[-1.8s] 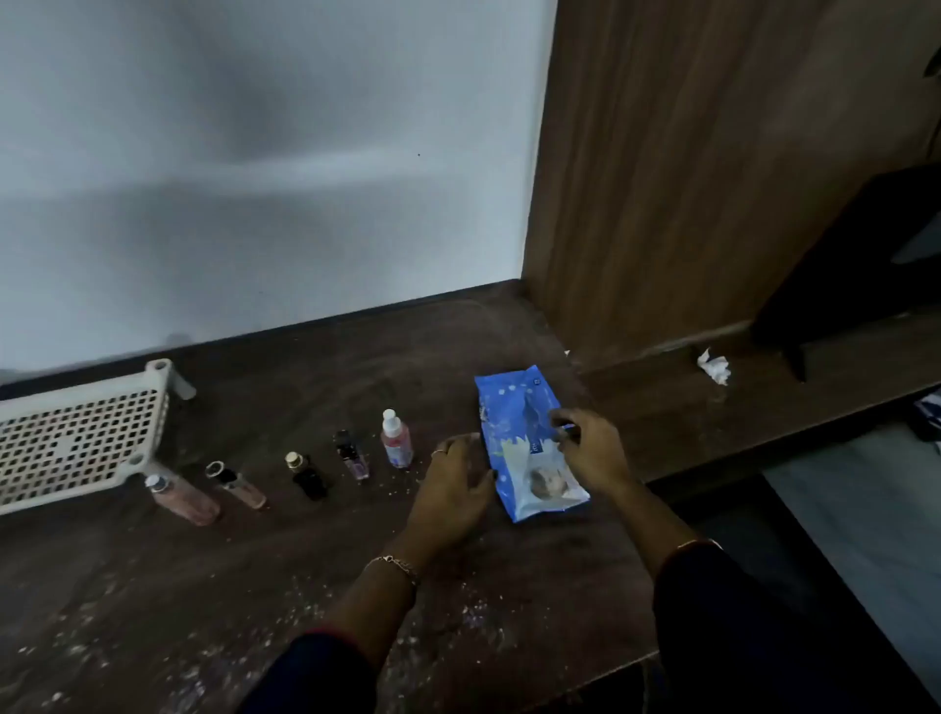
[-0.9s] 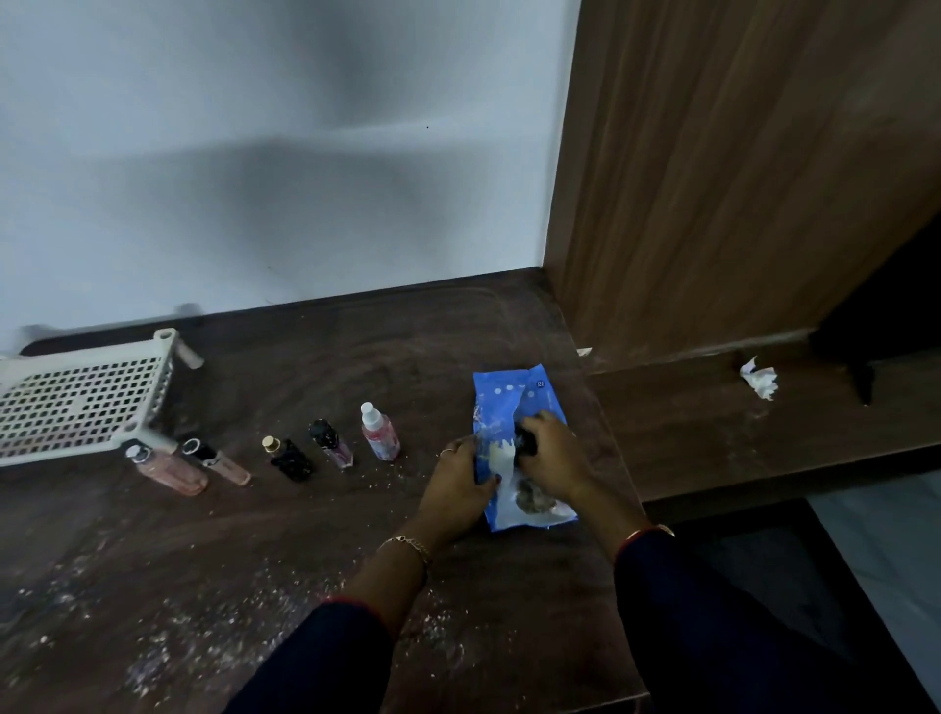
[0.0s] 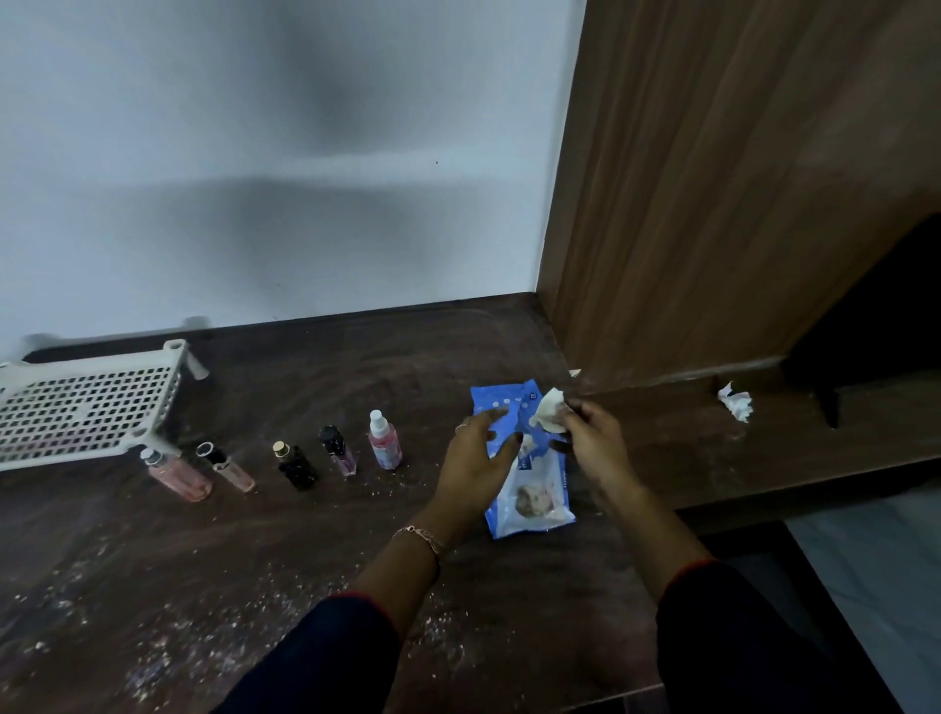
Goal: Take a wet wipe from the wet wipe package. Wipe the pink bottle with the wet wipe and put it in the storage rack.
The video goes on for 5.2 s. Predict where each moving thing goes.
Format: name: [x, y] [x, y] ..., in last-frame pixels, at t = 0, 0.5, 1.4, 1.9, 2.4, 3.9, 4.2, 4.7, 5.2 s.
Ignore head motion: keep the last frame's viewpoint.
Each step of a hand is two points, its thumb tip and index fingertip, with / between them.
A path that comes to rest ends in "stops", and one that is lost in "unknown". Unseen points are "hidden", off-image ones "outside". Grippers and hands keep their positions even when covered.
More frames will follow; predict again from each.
white wet wipe: [550, 411] [478, 395] [409, 462] [415, 474] [287, 485] [174, 612] [222, 677] [301, 699] [277, 678]
pink spray bottle with white cap: [384, 442] [384, 442] [385, 443] [379, 455] [258, 490] [211, 578] [248, 614] [307, 634] [328, 635]
left hand: [518, 433]/[502, 406] [459, 413]/[455, 392] [366, 422]/[381, 400] [325, 437]/[338, 424] [166, 501]/[160, 486] [128, 604]/[129, 601] [153, 630]/[168, 614] [269, 626]/[254, 628] [308, 613]/[280, 618]
right hand: [557, 406]/[549, 403] [485, 419]/[496, 398] [408, 471]/[403, 441] [424, 463]/[426, 459] [300, 493]/[291, 470] [175, 641]/[177, 608] [238, 696]/[225, 673] outside/[293, 713] [297, 707]/[282, 672]

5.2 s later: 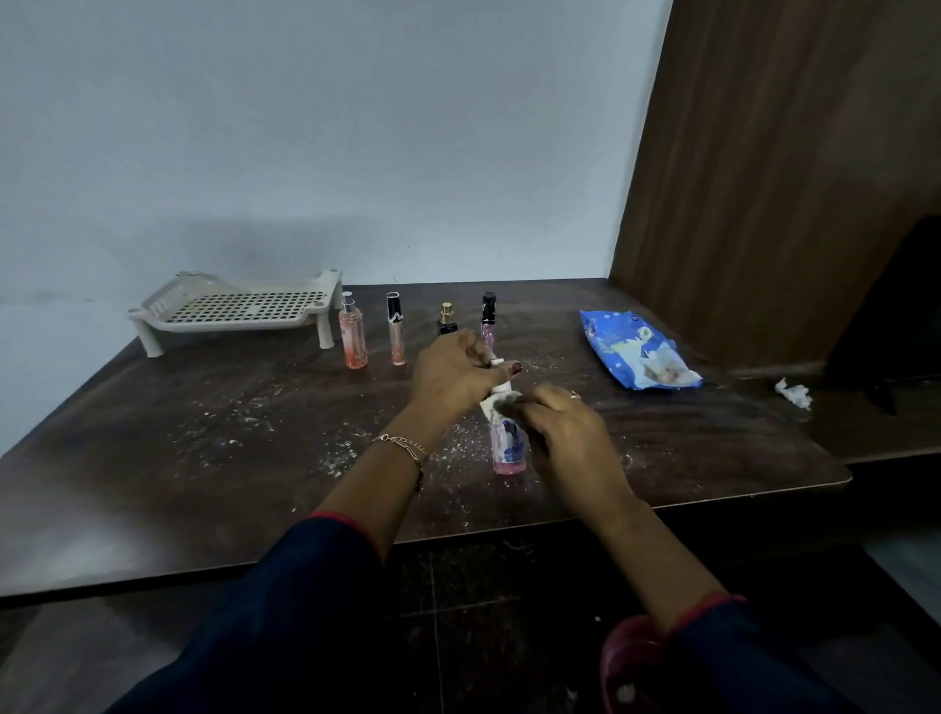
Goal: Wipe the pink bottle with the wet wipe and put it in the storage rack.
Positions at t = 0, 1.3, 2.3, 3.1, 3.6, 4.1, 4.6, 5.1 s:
white wet wipe: [498, 403] [511, 439] [526, 447] [576, 399] [553, 432] [557, 389] [547, 458] hidden
pink spray bottle with white cap: [506, 433] [518, 418] [532, 417] [538, 425] [537, 419] [543, 423] [541, 419] [541, 415]
left hand: [514, 368]/[495, 363] [514, 378]/[518, 361] [547, 376]/[530, 360] [539, 365]/[535, 354] [543, 365]/[528, 359] [555, 365]/[536, 360] [545, 370]/[531, 362] [548, 369]/[533, 360]
right hand: [521, 422]/[498, 407] [534, 460]/[511, 444] [543, 473]/[526, 452] [591, 410]/[582, 397] [558, 472]/[550, 448] [569, 407]/[562, 393] [569, 484]/[551, 465] [556, 482]/[547, 469]

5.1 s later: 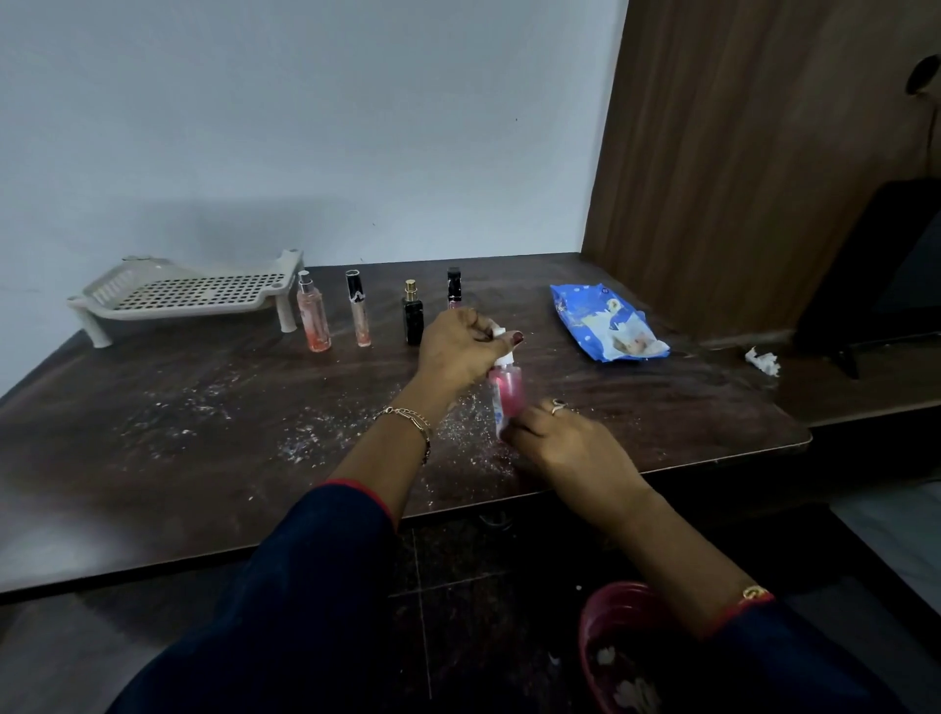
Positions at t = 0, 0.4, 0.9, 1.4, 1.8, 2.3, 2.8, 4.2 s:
white wet wipe: hidden hidden hidden hidden hidden [504, 373] [521, 373] [484, 366]
pink spray bottle with white cap: [507, 390] [511, 408] [517, 407] [514, 397] [510, 396] [474, 382] [459, 385] [453, 391]
left hand: [513, 342]/[497, 334] [528, 334]/[508, 335] [533, 340]/[507, 337] [533, 342]/[505, 337] [519, 346]/[500, 344] [439, 358]/[426, 360] [400, 371]/[391, 364] [429, 398]/[414, 380]
right hand: [522, 457]/[513, 444] [519, 405]/[510, 399] [521, 400]/[506, 386] [522, 424]/[515, 414] [525, 429]/[517, 416] [525, 393]/[511, 373] [525, 390]/[519, 369] [512, 370]/[481, 365]

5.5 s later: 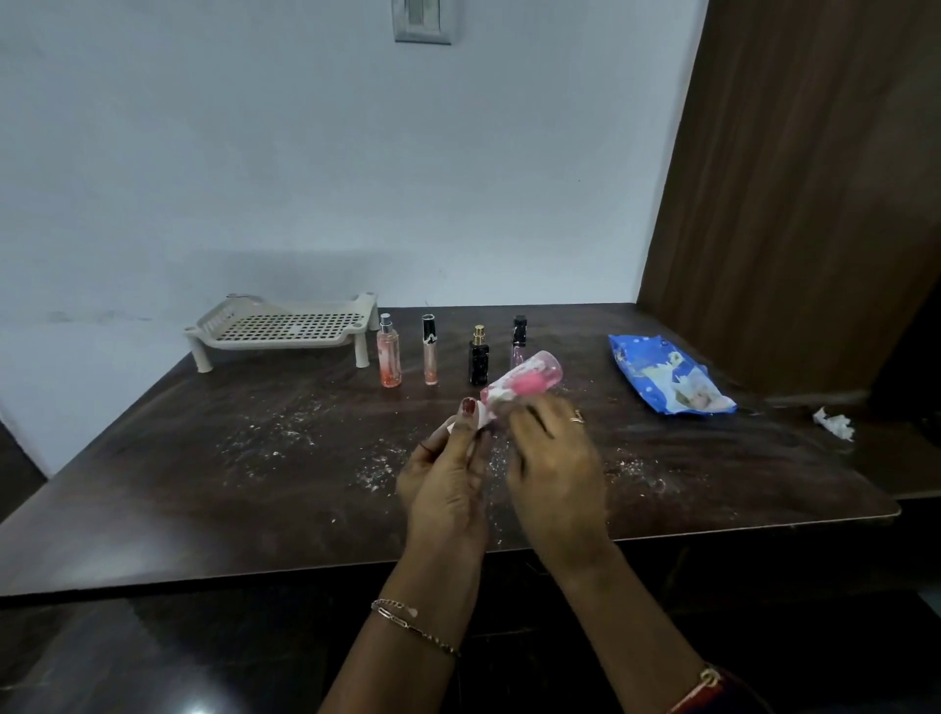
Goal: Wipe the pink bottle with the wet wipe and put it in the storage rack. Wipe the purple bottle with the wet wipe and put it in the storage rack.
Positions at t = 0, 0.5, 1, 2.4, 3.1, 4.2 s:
white wet wipe: [501, 397] [456, 345] [370, 351] [406, 365] [521, 301] [529, 316]
pink spray bottle with white cap: [518, 384] [406, 359] [290, 295] hidden [328, 309] [328, 309]
left hand: [476, 411]/[470, 415] [374, 361]/[356, 360] [292, 266]/[269, 254] [387, 257]/[380, 250] [518, 309]/[514, 273] [514, 306]/[533, 307]
right hand: [522, 429]/[504, 398] [457, 351]/[455, 336] [370, 346]/[367, 342] [410, 365]/[403, 357] [533, 297]/[522, 295] [536, 321]/[530, 322]

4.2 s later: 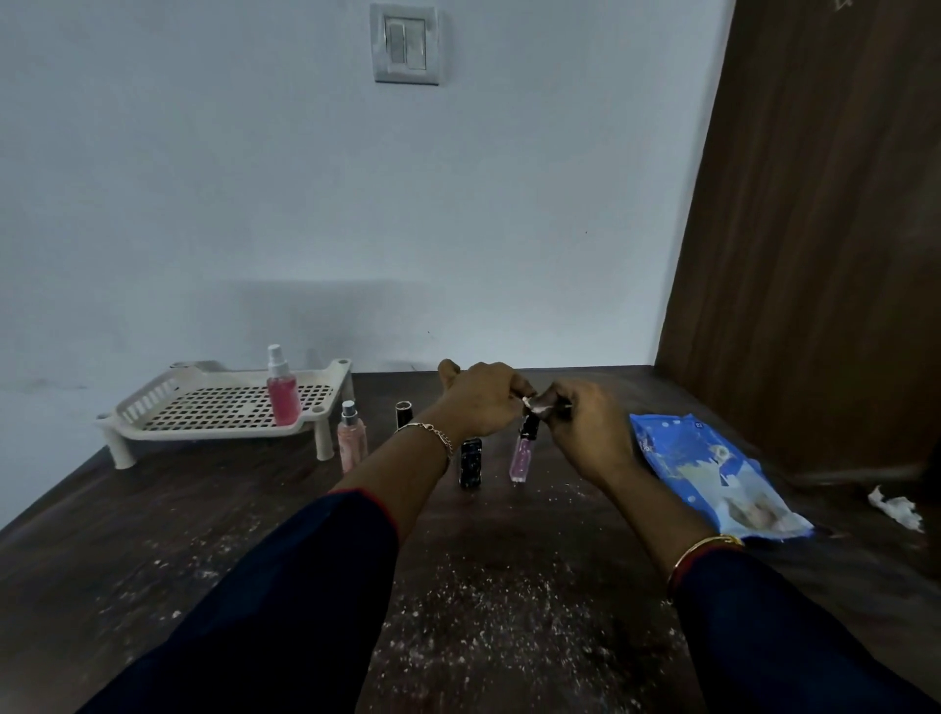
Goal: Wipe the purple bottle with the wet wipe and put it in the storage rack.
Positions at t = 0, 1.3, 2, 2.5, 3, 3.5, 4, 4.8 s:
white wet wipe: [534, 403] [555, 521] [547, 596] [548, 599] [541, 603] [527, 587] [523, 587] [511, 690]
slim purple bottle with black cap: [523, 445] [518, 636] [522, 702] [521, 711] outside outside outside [501, 672]
left hand: [514, 392]/[539, 391] [525, 537]/[522, 517] [511, 564]/[505, 564] [506, 532]/[497, 584] [504, 533]/[499, 582] [500, 534]/[506, 570] [498, 525]/[496, 588] [503, 545]/[488, 562]
right hand: [542, 410]/[535, 412] [547, 536]/[563, 523] [549, 601]/[545, 610] [539, 596]/[561, 611] [550, 613]/[556, 624] [553, 631]/[527, 612] [552, 616]/[528, 598] [532, 708]/[524, 696]

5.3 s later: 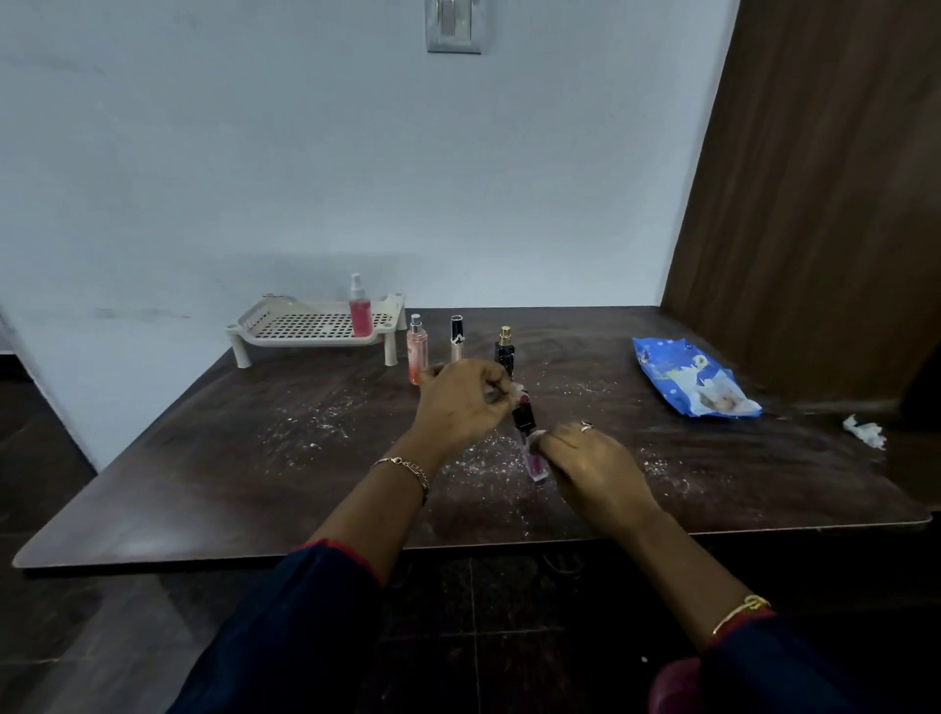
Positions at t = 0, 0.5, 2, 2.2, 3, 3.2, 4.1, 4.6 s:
white wet wipe: [535, 440] [545, 459] [497, 488] [500, 491] [488, 437] [489, 448] [510, 437] [527, 467]
slim purple bottle with black cap: [529, 437] [527, 435] [476, 493] [479, 495] [481, 451] [467, 455] [490, 448] [483, 435]
left hand: [520, 386]/[517, 388] [516, 385]/[517, 384] [453, 504]/[457, 483] [451, 504]/[460, 484] [455, 435]/[459, 406] [441, 419]/[444, 393] [471, 406]/[473, 387] [452, 400]/[457, 382]
right hand: [551, 458]/[539, 453] [560, 470]/[552, 463] [510, 499]/[503, 496] [514, 504]/[502, 493] [490, 436]/[481, 430] [484, 452]/[470, 439] [511, 435]/[494, 427] [519, 471]/[515, 466]

